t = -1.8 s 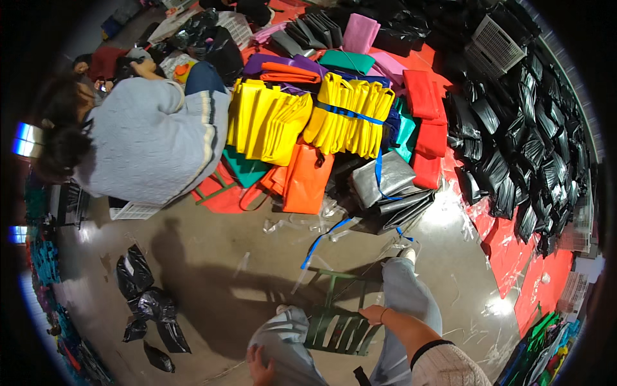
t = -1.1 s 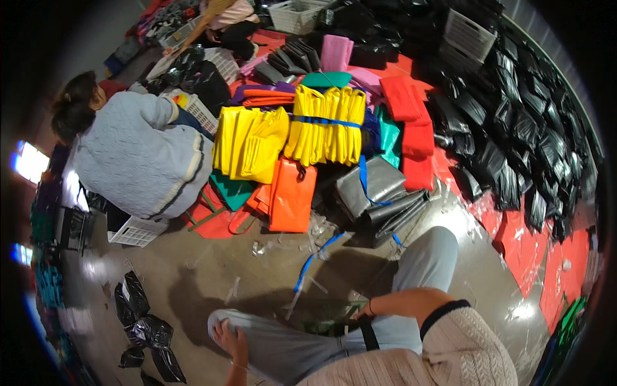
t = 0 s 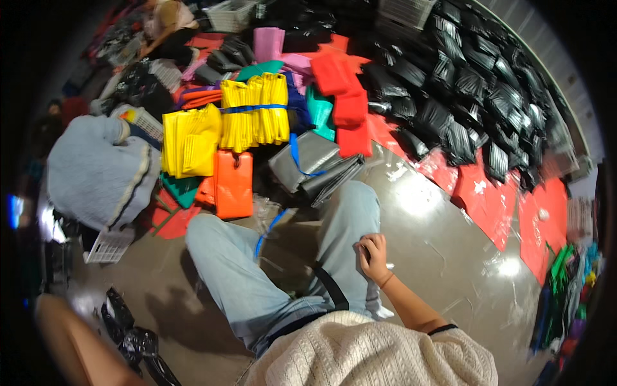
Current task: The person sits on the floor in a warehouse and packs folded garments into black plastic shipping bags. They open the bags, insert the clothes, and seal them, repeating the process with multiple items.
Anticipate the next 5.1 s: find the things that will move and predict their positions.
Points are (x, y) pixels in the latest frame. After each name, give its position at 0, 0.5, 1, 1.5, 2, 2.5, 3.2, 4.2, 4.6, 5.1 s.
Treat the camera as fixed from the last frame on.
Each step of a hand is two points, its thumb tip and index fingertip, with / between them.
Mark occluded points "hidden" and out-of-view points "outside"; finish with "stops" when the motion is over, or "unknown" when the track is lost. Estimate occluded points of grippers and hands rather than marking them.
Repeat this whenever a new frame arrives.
bundle of yellow garments with blue strap: (255, 111) (255, 111) (255, 111) (255, 111) (255, 115) (291, 139) (284, 148) stops
stack of flat black shipping bags: hidden hidden hidden hidden hidden hidden hidden (109, 284) (121, 288) (164, 309)
right hand: (361, 248)/(360, 245) (365, 249)/(362, 247) (329, 229)/(320, 231) (263, 145)/(262, 138) (254, 111)/(260, 117) (317, 141)/(311, 144) (305, 174)/(303, 176) (271, 153)/(268, 148) (278, 153)/(272, 146) (160, 238)/(149, 212)

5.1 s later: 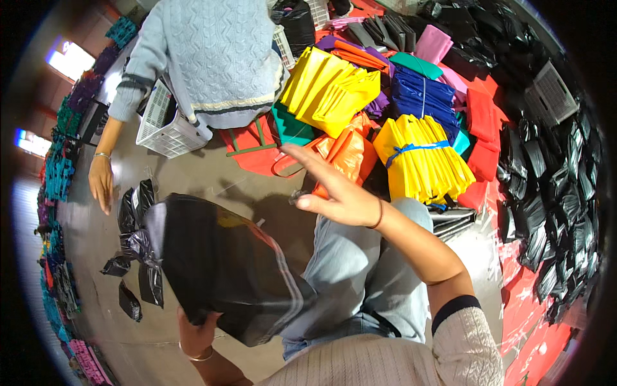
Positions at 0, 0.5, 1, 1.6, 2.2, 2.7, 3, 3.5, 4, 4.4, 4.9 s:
bundle of yellow garments with blue strap: (422, 157) (422, 157) (422, 157) (422, 157) (422, 157) (422, 157) (423, 160) (423, 159) (419, 162) (436, 120) (429, 132)
stack of flat black shipping bags: (227, 265) (282, 289) (318, 291) (504, 298) (463, 274) (450, 277) stops
left hand: (216, 309)/(194, 288) (241, 347)/(242, 343) (260, 333)/(255, 323) (509, 244)/(524, 221) (415, 225)/(427, 213) (391, 183)/(390, 173) (393, 162)/(390, 149) (394, 149)/(386, 136) (389, 141)/(380, 148) (395, 108)/(387, 92) (391, 153)/(398, 122)
right hand: (298, 201)/(291, 154) (346, 258)/(295, 222) (369, 326)/(355, 291) (530, 301)/(530, 297) (452, 304)/(452, 301) (454, 250)/(463, 244) (421, 162)/(421, 149) (428, 174)/(431, 163) (415, 152)/(424, 152) (426, 145)/(435, 146) (428, 154)/(432, 139)

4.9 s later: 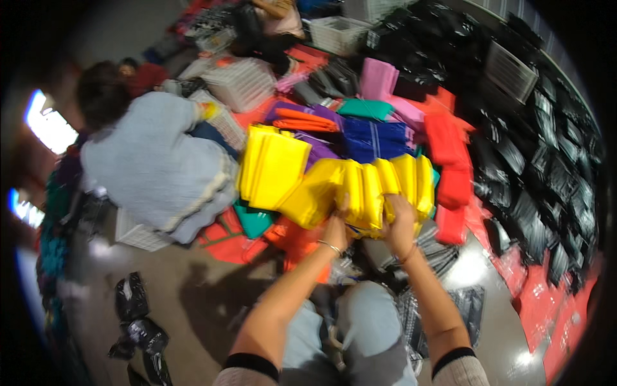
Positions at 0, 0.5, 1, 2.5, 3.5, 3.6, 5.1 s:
bundle of yellow garments with blue strap: (381, 193) (390, 203) (391, 217) (373, 191) (392, 209) stops
folded yellow garment: hidden hidden (353, 224) (340, 346) (340, 346) (340, 346) hidden
folded yellow garment: hidden hidden hidden hidden (367, 162) (365, 176) (338, 348)
left hand: (348, 225)/(347, 192) (366, 210)/(361, 181) (367, 230)/(361, 201) (278, 302)/(277, 279) (229, 176)/(261, 162) (228, 200)/(254, 178) outside/(357, 376)
right hand: (385, 217)/(386, 200) (377, 209)/(386, 200) (377, 229)/(390, 216) (364, 217)/(379, 201) (509, 86)/(487, 75) (509, 93)/(486, 83) (396, 327)/(406, 319)

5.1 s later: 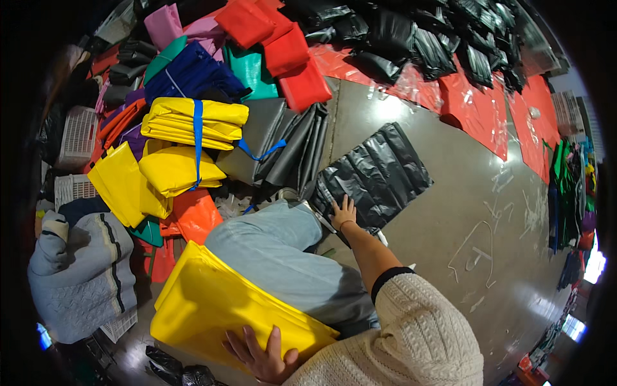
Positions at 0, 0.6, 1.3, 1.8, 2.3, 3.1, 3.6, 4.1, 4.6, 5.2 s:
folded yellow garment: (231, 309) (227, 312) (249, 330) (249, 330) (249, 330) (249, 330) (249, 330) (201, 321) hidden hidden
black plastic shipping bag: (374, 180) (374, 182) (272, 173) (124, 179) (156, 216) (163, 271) (217, 283) (164, 310) (210, 302) (214, 320)
left hand: (289, 345)/(266, 326) (292, 349)/(268, 332) (252, 192)/(220, 140) (103, 228)/(96, 205) (162, 258)/(158, 247) (194, 318)/(184, 318) (253, 334)/(247, 331) (181, 338)/(193, 339) (232, 349)/(226, 345) (234, 365)/(226, 367)
right hand: (328, 216)/(333, 201) (338, 204)/(350, 195) (279, 195)/(253, 186) (203, 128)/(190, 119) (209, 189)/(206, 194) (254, 264)/(249, 261) (315, 304)/(315, 298) (244, 289)/(253, 284) (315, 286)/(313, 284) (308, 297)/(308, 293)

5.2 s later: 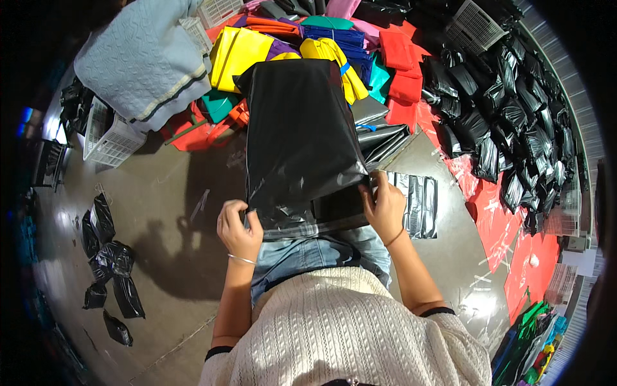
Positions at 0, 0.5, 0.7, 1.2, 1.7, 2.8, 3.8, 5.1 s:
black plastic shipping bag: (302, 145) (308, 152) (304, 149) (304, 153) (306, 155) (303, 150) (301, 141) (304, 125)
left hand: (249, 208)/(241, 202) (262, 229)/(258, 222) (266, 236)/(260, 236) (265, 250)/(259, 251) (255, 250)/(249, 252) (319, 202)/(341, 189) (289, 218)/(283, 226) (287, 222)/(278, 214)
right hand: (368, 189)/(375, 182) (383, 205)/(383, 192) (370, 213)/(384, 198) (266, 246)/(265, 242) (455, 231)/(456, 229) (345, 214)/(345, 212) (342, 200)/(349, 198) (353, 176)/(355, 172)

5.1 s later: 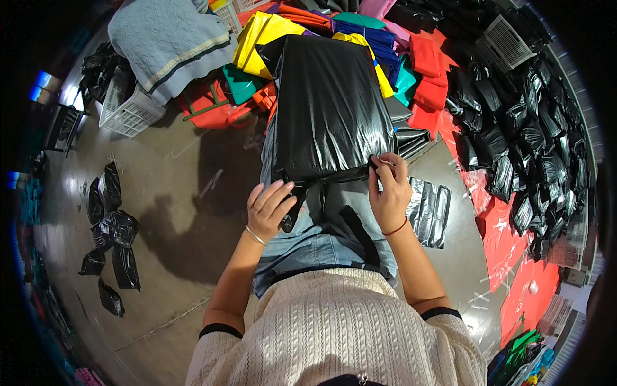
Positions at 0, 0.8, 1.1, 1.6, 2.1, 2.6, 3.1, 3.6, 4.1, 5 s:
black plastic shipping bag: (330, 111) (341, 105) (340, 102) (322, 97) (327, 102) (322, 95) (318, 95) (335, 113) (424, 299) hidden
left hand: (300, 207)/(292, 198) (297, 151)/(301, 134) (297, 141)/(264, 118) (350, 175)/(370, 133) (341, 175)/(368, 142) (341, 177)/(365, 142) (340, 160)/(350, 125) (299, 143)/(296, 132) (418, 281)/(413, 273) (361, 150)/(366, 140)
right hand: (373, 169)/(376, 165) (388, 167)/(390, 168) (384, 166)/(387, 166) (364, 167)/(369, 167) (405, 187)/(443, 158) (387, 174)/(392, 176) (361, 164)/(375, 144) (369, 162)/(350, 153) (405, 319)/(397, 311) (395, 198)/(396, 193)

